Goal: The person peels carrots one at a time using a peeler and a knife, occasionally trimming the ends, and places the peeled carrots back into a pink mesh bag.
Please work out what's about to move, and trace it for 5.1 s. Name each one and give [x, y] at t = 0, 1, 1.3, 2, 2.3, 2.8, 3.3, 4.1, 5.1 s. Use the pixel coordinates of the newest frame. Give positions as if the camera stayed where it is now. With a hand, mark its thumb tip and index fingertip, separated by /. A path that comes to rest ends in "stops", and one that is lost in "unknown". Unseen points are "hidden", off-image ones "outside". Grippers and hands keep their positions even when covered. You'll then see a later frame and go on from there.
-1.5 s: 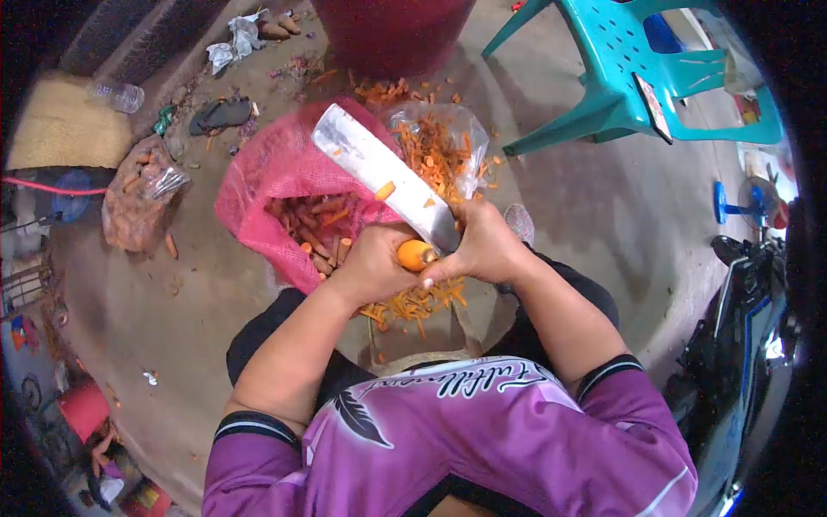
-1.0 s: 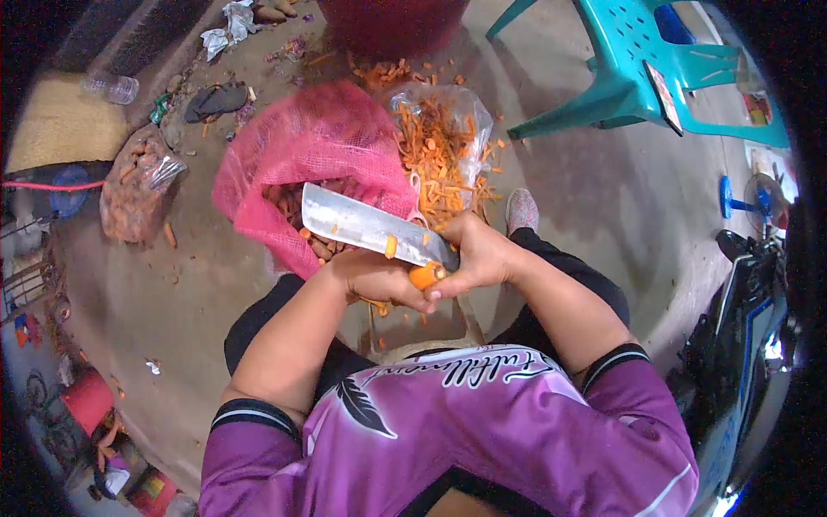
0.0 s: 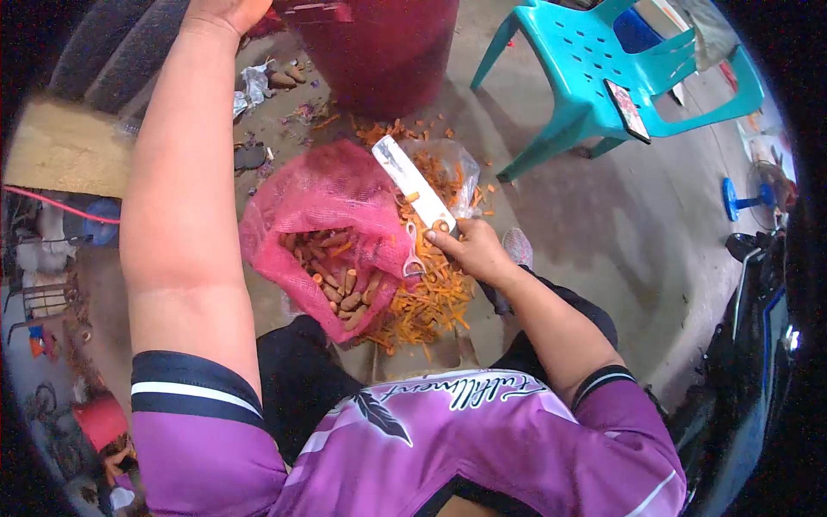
large knife with black handle: [433, 211] [384, 191] [397, 189] [393, 185] [408, 172] stops
pink Y-shaped peeler: [412, 252] [412, 252] [412, 252] [412, 252] [412, 252] [416, 218] [412, 219] [420, 172] [390, 212]
thick stubby carrot: hidden hidden hidden hidden hidden [346, 254] [361, 269] [391, 250] [384, 245]
left hand: outside [295, 279]/[293, 281] [312, 271]/[305, 261] [347, 299]/[348, 298] [352, 306]/[350, 296] [354, 251]/[357, 250] [350, 244]/[372, 251] [377, 225]/[400, 233] [372, 222]/[392, 228]
right hand: [428, 235]/[451, 250] [426, 213]/[438, 209] [428, 240]/[436, 232] [428, 236]/[444, 221] [417, 234]/[426, 227] [415, 220]/[433, 213] [425, 190]/[409, 201] [414, 154]/[420, 166] [383, 205]/[392, 211]

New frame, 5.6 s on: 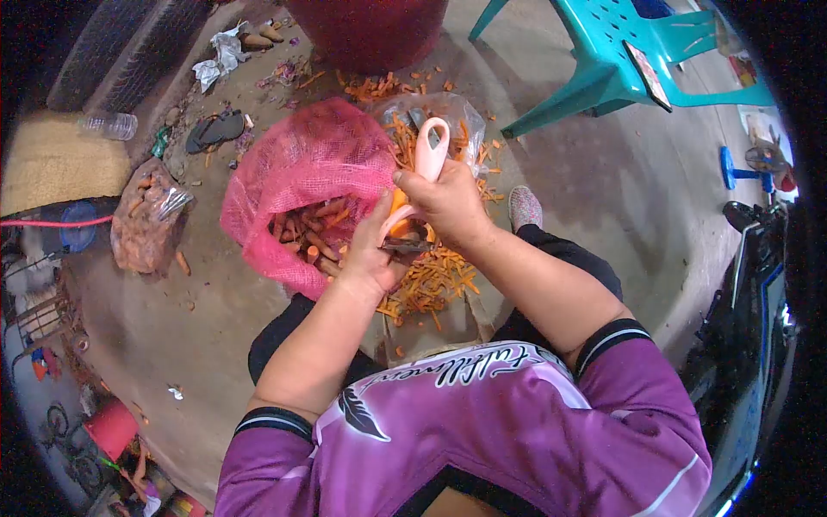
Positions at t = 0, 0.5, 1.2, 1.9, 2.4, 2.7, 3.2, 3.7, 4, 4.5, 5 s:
pink Y-shaped peeler: [420, 181] [435, 159] [445, 150] [431, 164] [443, 158] [449, 153] [473, 136] [466, 142] [426, 188] [439, 177] [477, 177]
thick stubby carrot: [402, 217] [407, 231] [412, 229] [410, 235] [404, 227] [407, 229] [418, 230] [421, 237] [402, 224] [409, 239] [407, 259]
left hand: [385, 191]/[410, 191] [393, 196]/[417, 198] [395, 199]/[424, 200] [397, 198]/[423, 202] [385, 190]/[415, 195] [389, 195]/[421, 203] [406, 204]/[432, 208] [403, 203]/[432, 217] [391, 197]/[410, 199] [397, 201]/[421, 208] [392, 221]/[425, 234]
right hand: [398, 174]/[410, 180] [419, 144]/[427, 151] [428, 130]/[433, 145] [416, 158]/[427, 168] [425, 144]/[430, 154] [433, 143]/[437, 151] [460, 123]/[461, 131] [448, 127]/[452, 138] [407, 180]/[413, 187] [419, 166]/[425, 177] [472, 147]/[468, 156]

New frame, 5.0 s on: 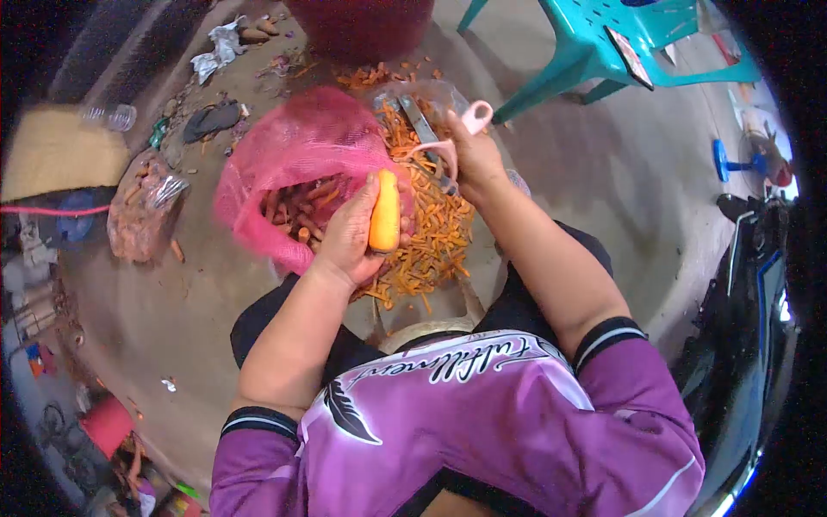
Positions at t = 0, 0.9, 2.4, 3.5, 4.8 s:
pink Y-shaped peeler: [454, 140] [434, 340] [429, 302] [447, 203] [406, 157]
thick stubby carrot: [384, 211] [402, 333] [405, 297] [413, 259] [357, 232]
left hand: [370, 173]/[402, 187] [384, 311]/[415, 307] [387, 277]/[418, 281] [435, 272]/[427, 251] [372, 236]/[366, 224]
right hand: [448, 114]/[446, 125] [416, 319]/[418, 321] [418, 283]/[420, 279] [431, 176]/[437, 178] [434, 160]/[444, 155]

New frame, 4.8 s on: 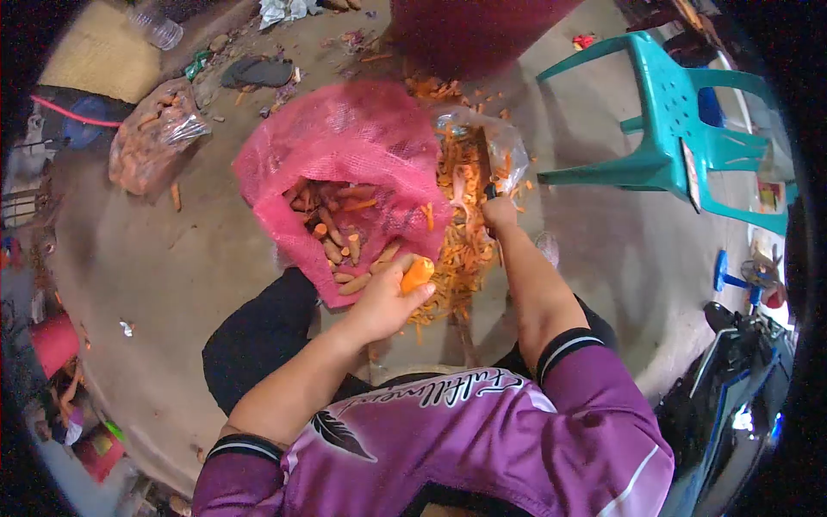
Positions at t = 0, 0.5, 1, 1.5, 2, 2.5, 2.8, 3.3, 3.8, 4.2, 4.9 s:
large knife with black handle: [486, 174] [530, 231] [462, 261] [445, 304] [453, 266] [448, 245] [442, 240] [492, 229] [457, 250] [477, 224] [452, 242]
thick stubby carrot: [415, 275] [458, 312] [451, 323] [455, 344] [453, 319] [434, 283] [435, 277] [469, 262] [456, 301] [455, 271] [449, 288]
left hand: [432, 287]/[425, 268] [476, 333]/[462, 316] [456, 350]/[449, 327] [458, 373]/[460, 358] [464, 352]/[451, 347] [440, 238]/[463, 234] [435, 237]/[455, 234] [487, 277]/[471, 245] [473, 332]/[465, 296] [470, 295]/[458, 270] [435, 284]/[433, 284]
right hand: [481, 204]/[493, 203] [513, 272]/[504, 248] [475, 349]/[470, 282] [465, 363]/[463, 319] [462, 325]/[479, 283] [441, 318]/[475, 273] [437, 303]/[478, 271] [493, 250]/[480, 270] [469, 314]/[478, 293] [473, 271]/[477, 264] [460, 318]/[479, 266]

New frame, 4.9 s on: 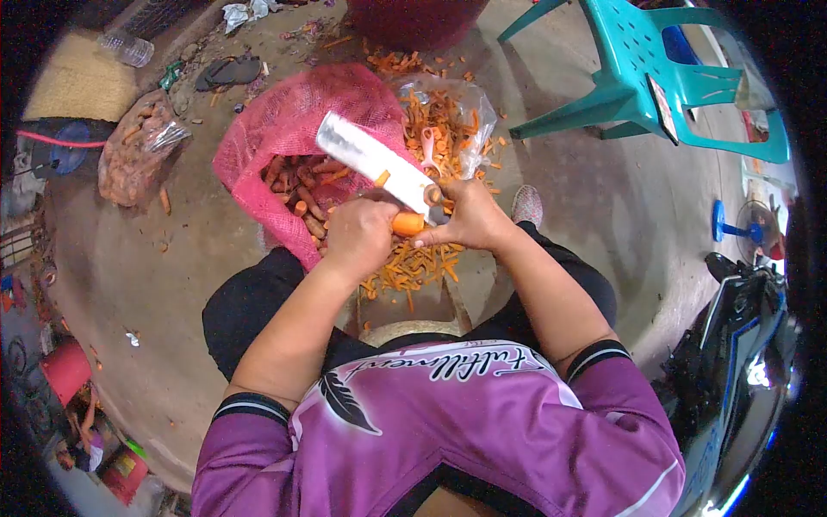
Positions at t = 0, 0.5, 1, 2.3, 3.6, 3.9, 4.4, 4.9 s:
large knife with black handle: [402, 180] [385, 201] [389, 169] [468, 152] [444, 113] stops
pink Y-shaped peeler: [429, 151] [429, 151] [429, 151] [429, 151] [440, 166] [457, 135] [482, 124] [458, 124]
long tapered carrot: hidden hidden hidden hidden [352, 172] [380, 169] [410, 153] [412, 168]
left hand: [391, 222]/[390, 223] [409, 251]/[398, 225] [415, 251]/[404, 232] outside [347, 170]/[337, 172] [356, 174]/[376, 173] [397, 140]/[421, 149] [402, 137]/[428, 154]
right hand: [418, 251]/[434, 202] [417, 250]/[429, 221] [413, 233]/[428, 193] [457, 157]/[468, 160] [430, 182]/[442, 170] [449, 141]/[453, 130] [477, 93]/[464, 111] [444, 104]/[437, 120]

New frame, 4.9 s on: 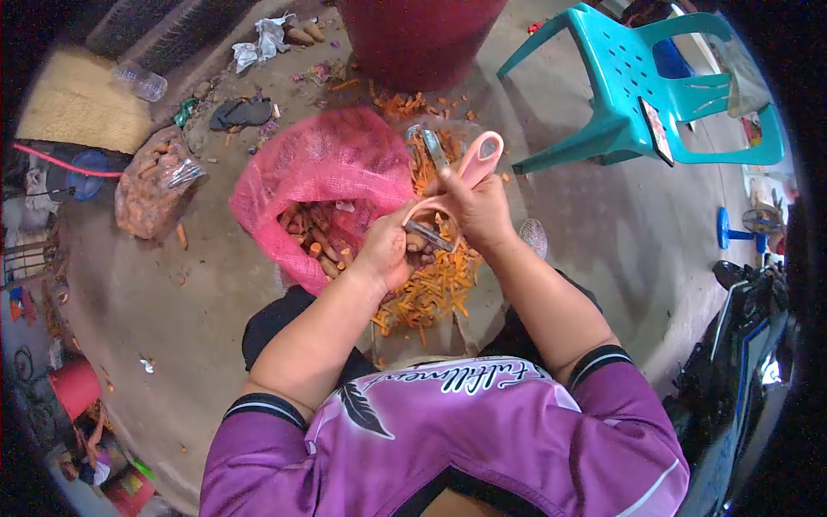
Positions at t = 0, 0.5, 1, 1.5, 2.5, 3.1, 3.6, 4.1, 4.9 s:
pink Y-shaped peeler: [456, 190] [454, 193] [506, 154] [510, 161] [499, 166] [493, 169] [491, 173] [499, 170] [462, 221]
long tapered carrot: [419, 222] [422, 215] [440, 223] [442, 237] [436, 244] [429, 242] [429, 245] [434, 245] [423, 243]
left hand: [409, 194]/[433, 209] [408, 202]/[431, 210] [424, 208]/[443, 226] [431, 220]/[450, 229] [423, 218]/[445, 236] [425, 218]/[447, 229] [426, 223]/[443, 232] [428, 221]/[448, 229] [417, 217]/[437, 224]
right hand: [445, 166]/[439, 180] [444, 175]/[445, 184] [497, 138]/[497, 148] [501, 142]/[500, 149] [488, 154]/[488, 159] [480, 156]/[482, 162] [474, 163]/[477, 167] [481, 161]/[483, 162] [437, 210]/[439, 207]

